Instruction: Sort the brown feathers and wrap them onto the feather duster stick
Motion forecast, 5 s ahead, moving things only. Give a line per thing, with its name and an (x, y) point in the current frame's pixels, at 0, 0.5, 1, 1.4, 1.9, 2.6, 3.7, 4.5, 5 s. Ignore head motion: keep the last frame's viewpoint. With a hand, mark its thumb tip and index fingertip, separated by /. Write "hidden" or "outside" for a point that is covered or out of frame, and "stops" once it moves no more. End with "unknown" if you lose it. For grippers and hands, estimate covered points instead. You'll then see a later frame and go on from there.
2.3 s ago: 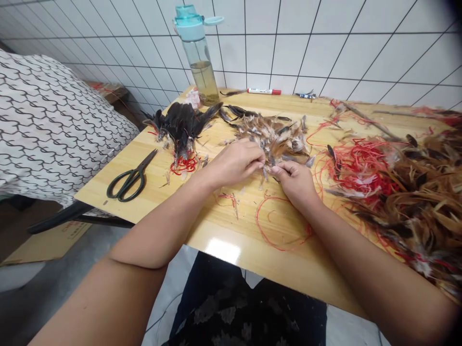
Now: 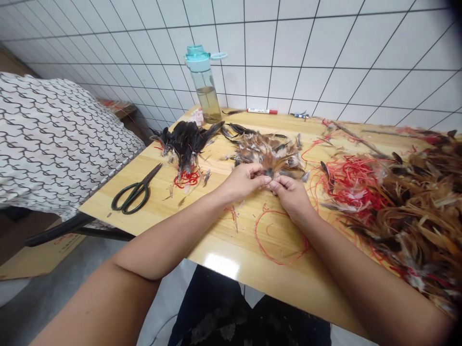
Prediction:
bunch of brown feathers: (273, 164) (269, 164) (270, 165) (283, 160) (282, 160) (275, 167) (280, 161) stops
small dark feather: (238, 162) (238, 162) (238, 162) (238, 162) (238, 162) hidden (236, 166) (238, 148) (258, 163)
left hand: (273, 181)/(265, 182) (278, 179)/(273, 175) (276, 179)/(271, 177) (226, 148)/(228, 145) (224, 154)/(226, 157) (260, 175)/(260, 180) (230, 160)/(234, 158) (238, 155)/(238, 156) (269, 167)/(261, 168)
right hand: (269, 182)/(270, 189) (266, 183)/(264, 187) (265, 182)/(264, 188) (272, 172)/(274, 183) (273, 172)/(274, 182) (276, 181)/(269, 188) (273, 174)/(273, 184) stops

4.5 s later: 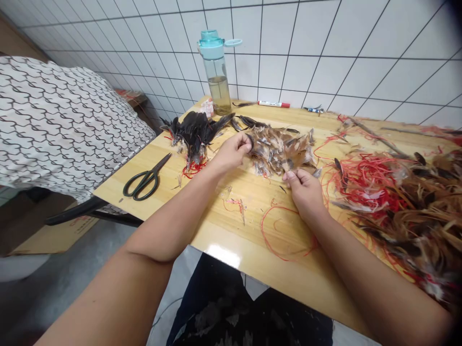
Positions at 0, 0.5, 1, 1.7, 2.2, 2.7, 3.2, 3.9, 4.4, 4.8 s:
bunch of brown feathers: (295, 155) (292, 158) (293, 159) (286, 160) (285, 156) (302, 152) (301, 153) stops
small dark feather: (250, 140) (271, 156) (279, 162) hidden hidden hidden hidden hidden hidden hidden
left hand: (249, 147)/(249, 148) (282, 161)/(274, 162) (282, 169)/(283, 168) (284, 177)/(279, 176) (289, 173)/(284, 169) (260, 152)/(263, 151) (257, 159)/(261, 162) (257, 158)/(259, 162) (263, 163)/(263, 160) (268, 168)/(272, 164)

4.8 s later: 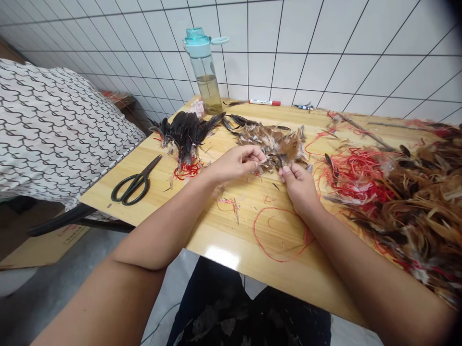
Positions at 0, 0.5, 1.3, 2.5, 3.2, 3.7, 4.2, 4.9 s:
slim grey-brown feather: hidden hidden hidden hidden hidden (272, 175) (265, 179) (263, 192)
left hand: (259, 166)/(263, 162) (267, 164)/(268, 169) (269, 168)/(273, 170) (262, 165)/(265, 159) (271, 165)/(267, 166) (274, 166)/(268, 165) (275, 153)/(268, 163) (265, 164)/(262, 165)

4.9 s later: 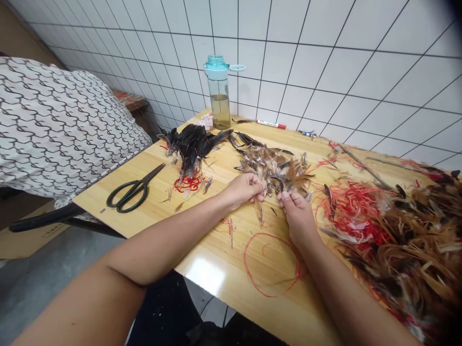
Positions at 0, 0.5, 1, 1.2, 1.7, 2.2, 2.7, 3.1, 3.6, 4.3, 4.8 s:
bunch of brown feathers: (293, 177) (293, 177) (289, 179) (284, 179) (294, 177) (293, 178) (290, 179) (291, 178) (285, 179) (283, 180) (280, 182)
slim grey-brown feather: (261, 213) (261, 213) (261, 213) (261, 213) (261, 213) (267, 206) (266, 181) (266, 180) (272, 186) hidden hidden
left hand: (265, 187)/(262, 189) (263, 188)/(260, 180) (282, 192)/(272, 192) (278, 194)/(271, 192) (262, 210)/(268, 211) (265, 202)/(264, 207) (260, 180)/(264, 180) (263, 184)/(264, 182) (267, 189)/(266, 193) (266, 184)/(268, 185) (280, 196)/(271, 202)
right hand: (280, 190)/(277, 199) (280, 191)/(276, 199) (278, 193)/(279, 205) (273, 195)/(276, 206) (281, 189)/(277, 197) (282, 190)/(277, 197) (279, 190)/(275, 199) (280, 190)/(277, 199) (275, 192)/(271, 196) (272, 194)/(274, 202) (271, 197)/(269, 205)

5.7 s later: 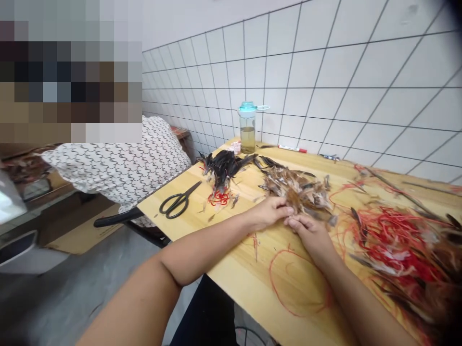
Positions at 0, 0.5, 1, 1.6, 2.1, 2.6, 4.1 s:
bunch of brown feathers: (300, 201) (289, 193) (296, 193) (299, 197) (308, 200) (316, 207) (329, 194)
left hand: (299, 209)/(292, 215) (301, 206)/(289, 211) (300, 209)/(288, 212) (306, 212)/(294, 215) (288, 204)/(292, 201) (291, 211)/(299, 208) (269, 174)/(273, 174)
right hand: (288, 218)/(285, 224) (288, 216)/(284, 221) (293, 212)/(291, 218) (292, 215)/(290, 224) (299, 213)/(297, 225) (309, 217)/(303, 230) (322, 206)/(315, 216)

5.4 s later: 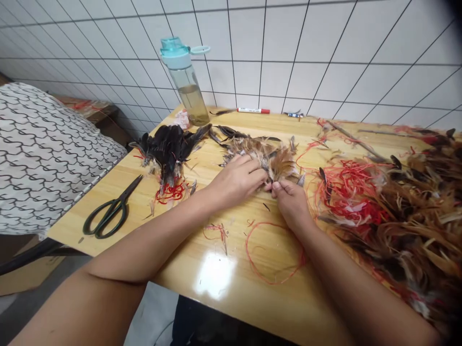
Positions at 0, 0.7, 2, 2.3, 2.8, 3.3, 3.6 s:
bunch of brown feathers: (278, 165) (282, 164) (273, 170) (267, 173) (267, 174) (276, 168) (269, 171)
left hand: (266, 180)/(260, 181) (234, 165)/(234, 162) (262, 189)/(258, 184) (260, 189)/(259, 186) (259, 188)/(259, 181) (252, 188)/(255, 188) (248, 185)/(254, 187)
right hand: (272, 183)/(272, 195) (271, 178)/(272, 188) (267, 185)/(263, 194) (263, 187)/(260, 197) (264, 188)/(260, 196) (267, 182)/(266, 194) (266, 187)/(260, 195)

